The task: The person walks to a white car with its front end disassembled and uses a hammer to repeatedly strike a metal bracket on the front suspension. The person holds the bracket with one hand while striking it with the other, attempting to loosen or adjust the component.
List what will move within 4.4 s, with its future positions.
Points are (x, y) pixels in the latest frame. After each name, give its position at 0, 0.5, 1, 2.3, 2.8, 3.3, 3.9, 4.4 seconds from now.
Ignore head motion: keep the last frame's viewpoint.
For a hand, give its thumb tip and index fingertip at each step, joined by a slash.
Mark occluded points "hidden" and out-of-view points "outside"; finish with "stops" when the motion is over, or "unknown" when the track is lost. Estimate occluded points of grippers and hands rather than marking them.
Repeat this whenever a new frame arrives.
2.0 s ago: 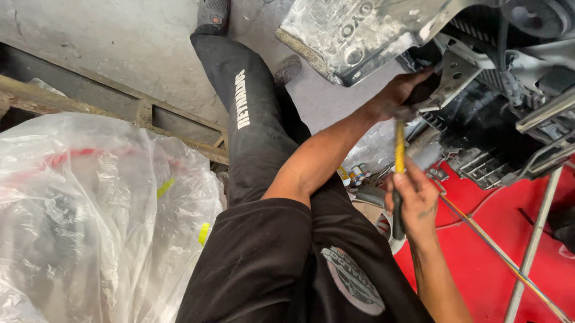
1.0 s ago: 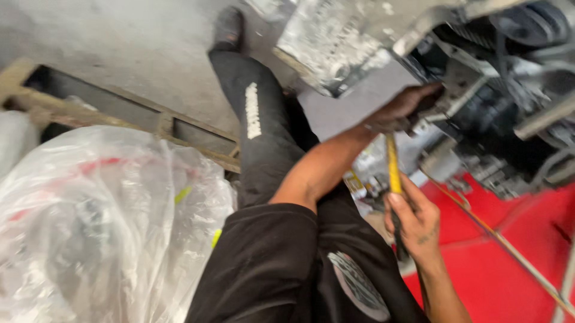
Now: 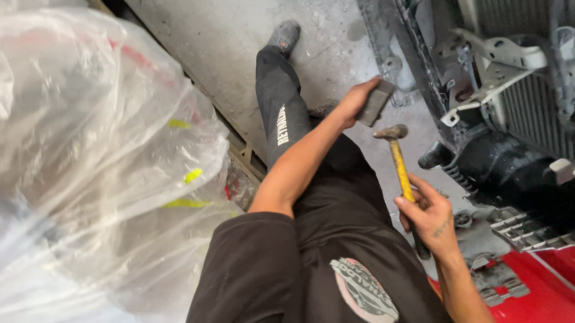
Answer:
yellow-handled hammer: (402, 175) (378, 164) (368, 165) (356, 2) hidden hidden (344, 47) (324, 121)
dark metal dolly block: (375, 102) (314, 137) (313, 178) (320, 138) (313, 143) (307, 147) (301, 130) (315, 168)
left hand: (379, 77)/(386, 91) (313, 115)/(323, 129) (320, 158)/(321, 167) (319, 134)/(319, 140) unknown
right hand: (397, 200)/(402, 176) (379, 179)/(379, 166) (377, 183)/(373, 169) (364, 19)/(364, 1) unknown

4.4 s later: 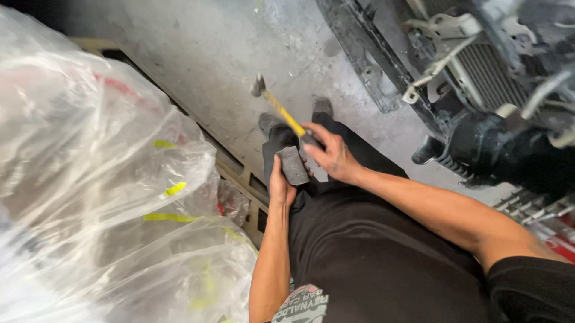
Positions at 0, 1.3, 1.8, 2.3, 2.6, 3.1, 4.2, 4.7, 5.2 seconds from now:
yellow-handled hammer: (286, 115) (398, 153) (361, 159) (277, 129) (269, 121) (270, 110) (226, 124) (244, 132) (325, 89)
dark metal dolly block: (293, 166) (368, 143) (380, 133) (393, 100) (395, 103) (410, 106) (401, 93) (399, 100) (402, 102)
left hand: (275, 157)/(295, 152) (374, 138)/(375, 133) (378, 125)/(386, 129) (283, 89)/(286, 99) (276, 84)/(282, 95) (283, 93)/(283, 94) (237, 105)/(236, 106) (253, 118)/(252, 123) (322, 95)/(329, 85)
right hand: (308, 148)/(304, 127) (397, 176)/(406, 155) (376, 140)/(374, 124) (394, 99)/(402, 91) (417, 98)/(408, 92) (429, 99)/(422, 90) (430, 85)/(404, 77) (421, 85)/(398, 75) (428, 96)/(400, 83)

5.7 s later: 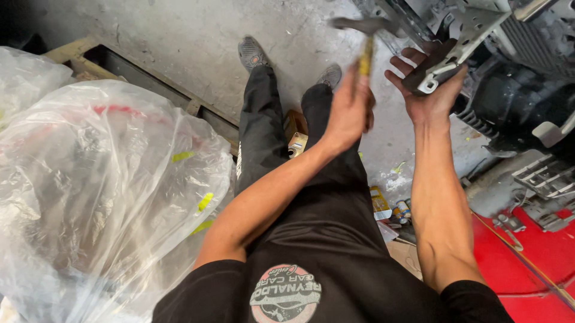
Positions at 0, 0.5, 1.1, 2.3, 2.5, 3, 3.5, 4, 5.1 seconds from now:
yellow-handled hammer: (365, 65) (391, 88) (368, 69) (375, 87) (381, 93) (359, 67) (364, 84) (394, 103) (349, 68)
dark metal dolly block: (429, 67) (432, 65) (444, 69) (434, 75) (439, 69) (435, 76) (431, 78) (427, 82) (421, 82)
left hand: (374, 80)/(375, 64) (388, 98)/(391, 83) (363, 89)/(368, 74) (377, 109)/(378, 96) (375, 107)/(380, 95) (365, 94)/(366, 79) (364, 97)/(368, 88) (387, 99)/(387, 87) (358, 89)/(361, 85)
right hand: (465, 57)/(428, 47) (463, 58)/(428, 51) (482, 69)/(446, 61) (469, 70)/(437, 57) (469, 67)/(438, 59) (468, 70)/(439, 59) (467, 67)/(443, 53) (458, 72)/(442, 57) (452, 73)/(434, 66)

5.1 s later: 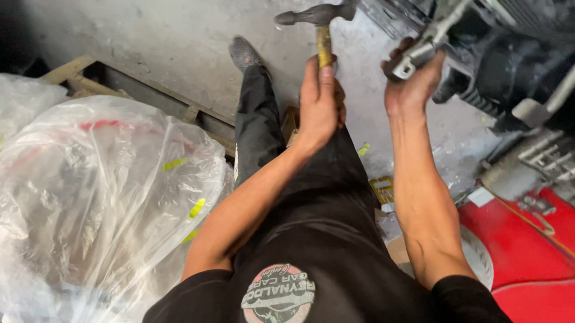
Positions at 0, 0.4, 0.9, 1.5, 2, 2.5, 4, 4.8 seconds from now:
yellow-handled hammer: (324, 52) (372, 81) (365, 61) (387, 55) (385, 52) (374, 59) (351, 126) (398, 148)
dark metal dolly block: (410, 60) (413, 61) (440, 47) (435, 50) (429, 49) (438, 43) (362, 97) (318, 76)
left hand: (335, 74)/(341, 69) (359, 76)/(360, 71) (362, 73)/(367, 64) (373, 62)/(376, 54) (381, 63)/(387, 55) (370, 69)/(377, 66) (346, 144)/(354, 119) (319, 51)/(331, 63)
right hand: (443, 46)/(422, 40) (446, 50)/(425, 39) (469, 32)/(440, 26) (462, 35)/(434, 28) (460, 24)/(431, 21) (474, 22)/(438, 15) (354, 116)/(344, 91) (403, 138)/(397, 136)

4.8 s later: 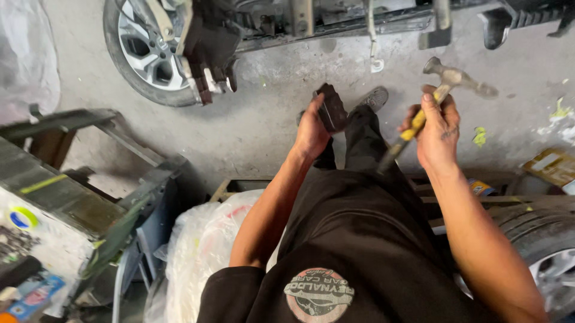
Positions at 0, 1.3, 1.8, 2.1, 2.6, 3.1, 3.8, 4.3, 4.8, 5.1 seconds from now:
yellow-handled hammer: (425, 114) (436, 88) (404, 85) (400, 85) (403, 79) (427, 64) (422, 69) (440, 66) (402, 79) (403, 85)
dark metal dolly block: (331, 108) (314, 76) (336, 46) (331, 45) (331, 44) (354, 41) (358, 40) (361, 40) (356, 38) (347, 46)
left hand: (319, 94)/(335, 94) (308, 70)/(313, 61) (336, 27)/(338, 17) (325, 25)/(335, 20) (331, 24)/(336, 17) (351, 16)/(345, 7) (358, 20)/(349, 7) (359, 23)/(351, 8) (357, 22)/(350, 7) (345, 27)/(340, 15)
right hand: (423, 104)/(418, 106) (426, 115)/(422, 110) (404, 107)/(398, 94) (401, 97)/(422, 77) (401, 99)/(410, 69) (414, 91)/(417, 67) (416, 88)/(417, 60) (421, 88)/(422, 67) (400, 99)/(399, 73) (413, 95)/(430, 65)

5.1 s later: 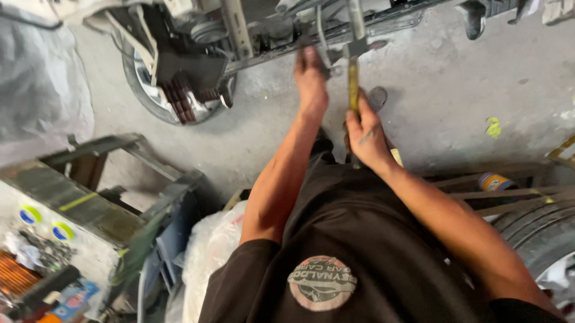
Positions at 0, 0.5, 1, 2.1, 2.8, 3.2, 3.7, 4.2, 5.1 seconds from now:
yellow-handled hammer: (354, 90) (358, 83) (374, 72) (349, 85) (361, 77) (392, 104) (342, 92) (327, 122) (287, 124)
dark metal dolly block: (315, 57) (311, 63) (308, 64) (296, 73) (311, 79) (334, 89) (352, 104) (336, 101) (374, 46)
left hand: (309, 42)/(307, 30) (302, 48)/(304, 38) (300, 55)/(305, 46) (291, 69)/(293, 60) (303, 67)/(310, 61) (320, 84)/(338, 76) (341, 99)/(354, 89) (324, 103)/(334, 91) (286, 115)/(287, 110)
right hand: (366, 98)/(375, 69) (357, 107)/(358, 80) (369, 96)/(373, 72) (350, 113)/(355, 87) (365, 94)/(356, 75) (406, 130)/(400, 96) (365, 117)/(363, 97) (348, 114)/(350, 94) (381, 33)/(376, 26)

